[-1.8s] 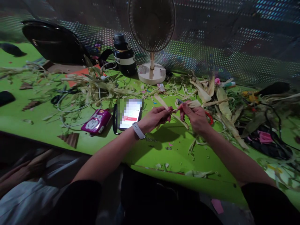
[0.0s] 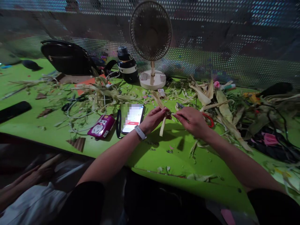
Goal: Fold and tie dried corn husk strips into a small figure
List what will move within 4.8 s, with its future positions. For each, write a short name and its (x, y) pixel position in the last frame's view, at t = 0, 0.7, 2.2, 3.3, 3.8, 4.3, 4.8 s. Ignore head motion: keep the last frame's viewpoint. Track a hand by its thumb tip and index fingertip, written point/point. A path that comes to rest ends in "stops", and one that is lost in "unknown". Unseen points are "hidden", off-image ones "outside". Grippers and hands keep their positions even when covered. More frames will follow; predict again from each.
knotted corn husk strips: (167, 113) (173, 115) (163, 107) (172, 113) (166, 110) (170, 116) (174, 114)
left hand: (168, 110)/(168, 110) (172, 115)/(172, 116) (165, 107)/(165, 106) (171, 116)/(173, 112) (169, 112)/(166, 110) (171, 122)/(170, 121) (173, 119)/(177, 115)
right hand: (175, 117)/(174, 119) (179, 110)/(174, 108) (176, 109)/(175, 117) (174, 113)/(176, 115) (173, 115)/(175, 108) (173, 120)/(171, 120) (175, 114)/(175, 115)

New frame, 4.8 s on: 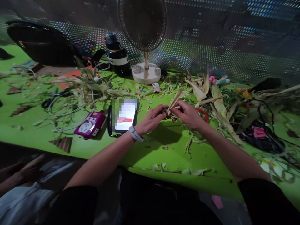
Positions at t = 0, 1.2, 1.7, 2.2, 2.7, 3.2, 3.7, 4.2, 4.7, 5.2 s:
knotted corn husk strips: (169, 110) (165, 109) (169, 112) (161, 106) (167, 112) (167, 113) stops
left hand: (168, 115)/(172, 111) (166, 111)/(167, 109) (169, 111)/(168, 109) (160, 104)/(158, 105) (170, 112)/(166, 114) (169, 112)/(165, 114) (171, 112)/(166, 114) (171, 115)/(168, 114) stops
right hand: (170, 110)/(170, 111) (170, 113)/(168, 113) (168, 109)/(171, 110) (171, 113)/(169, 101) (172, 112)/(168, 112) (170, 112)/(166, 105) (174, 107)/(173, 109) (173, 111)/(170, 113) (174, 114)/(172, 106) (172, 112)/(174, 104)

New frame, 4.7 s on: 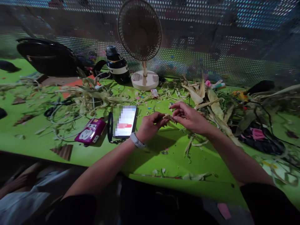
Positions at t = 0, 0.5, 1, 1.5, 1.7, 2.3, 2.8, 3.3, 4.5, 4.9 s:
knotted corn husk strips: (168, 118) (167, 117) (167, 120) (167, 121) (171, 128) (172, 130) (169, 126) (165, 121) (161, 111) (158, 111)
left hand: (170, 122)/(166, 119) (169, 121)/(166, 118) (170, 126)/(168, 121) (170, 126)/(169, 124) (172, 131)/(170, 131) (171, 131)/(172, 134) (175, 126)/(176, 133) (169, 118)/(170, 124) (163, 113)/(168, 111) (163, 113)/(162, 111)
right hand: (172, 118)/(169, 111) (170, 117)/(172, 109) (171, 120)/(173, 113) (166, 122)/(170, 121) (165, 121)/(171, 121) (166, 113)/(173, 115) (168, 110)/(172, 114) (168, 112)/(174, 117) (158, 123)/(159, 126) (154, 129)/(161, 134)

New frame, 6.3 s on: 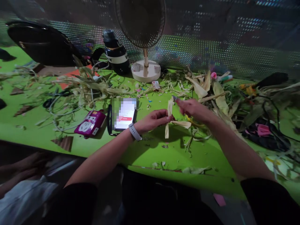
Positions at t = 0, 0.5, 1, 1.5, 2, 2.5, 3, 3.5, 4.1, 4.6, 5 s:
knotted corn husk strips: (169, 121) (172, 124) (168, 114) (169, 117) (160, 102) (159, 103) (162, 104) (162, 107) (165, 113) (170, 123) (171, 132)
left hand: (173, 119)/(173, 120) (175, 123)/(175, 127) (169, 109)/(169, 111) (173, 116)/(170, 122) (161, 102)/(163, 99) (162, 105)/(163, 102) (161, 103)/(163, 102) (163, 107)/(163, 106) (169, 113)/(171, 115) (174, 124)/(175, 127) (176, 135)/(175, 142)
right hand: (174, 103)/(183, 115) (166, 106)/(180, 116) (170, 103)/(179, 117) (169, 103)/(178, 114) (166, 113)/(166, 116) (161, 116)/(165, 124) (172, 106)/(176, 109) (162, 118)/(167, 124) (169, 103)/(176, 115) (180, 96)/(181, 115) (167, 120)/(175, 128)

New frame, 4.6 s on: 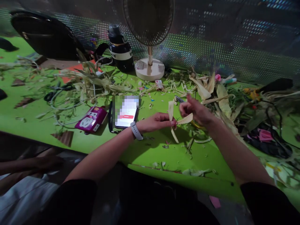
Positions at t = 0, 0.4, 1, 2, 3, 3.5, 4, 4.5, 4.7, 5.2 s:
knotted corn husk strips: (173, 123) (174, 133) (174, 118) (167, 109) (171, 115) (168, 111) (166, 114) (167, 100) (166, 100) (172, 114)
left hand: (177, 124)/(177, 128) (179, 136)/(176, 143) (176, 115)/(178, 120) (170, 107)/(168, 110) (174, 116)/(175, 113) (172, 111)/(173, 112) (172, 110)/(170, 116) (148, 89)/(152, 92) (161, 98)/(162, 97) (175, 117)/(179, 116)
right hand: (184, 97)/(184, 115) (170, 120)/(177, 129) (189, 92)/(185, 112) (171, 108)/(177, 117) (178, 106)/(177, 108) (179, 99)/(179, 102) (174, 115)/(174, 115) (176, 105)/(176, 109) (174, 107)/(173, 108) (175, 104)/(179, 113)

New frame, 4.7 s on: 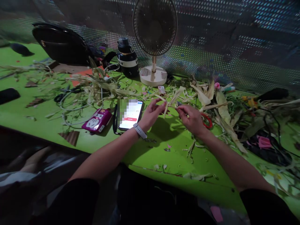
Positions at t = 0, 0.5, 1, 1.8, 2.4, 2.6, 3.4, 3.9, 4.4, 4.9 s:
knotted corn husk strips: (168, 104) (174, 117) (176, 118) (170, 115) (168, 121) (173, 129) (172, 116) (170, 120) (173, 98) (169, 106)
left hand: (164, 102)/(165, 101) (177, 121)/(181, 119) (177, 122)/(182, 116) (169, 117)/(167, 114) (174, 121)/(173, 124) (178, 129)/(175, 134) (171, 110)/(175, 115) (172, 123)/(170, 127) (165, 110)/(168, 108) (169, 110)/(167, 107)
right hand: (176, 111)/(175, 112) (177, 109)/(181, 117) (179, 106)/(180, 117) (173, 117)/(177, 121) (175, 112)/(180, 118) (171, 116)/(180, 125) (192, 93)/(185, 110) (172, 113)/(177, 120) (178, 106)/(178, 111) (167, 116)/(167, 120)

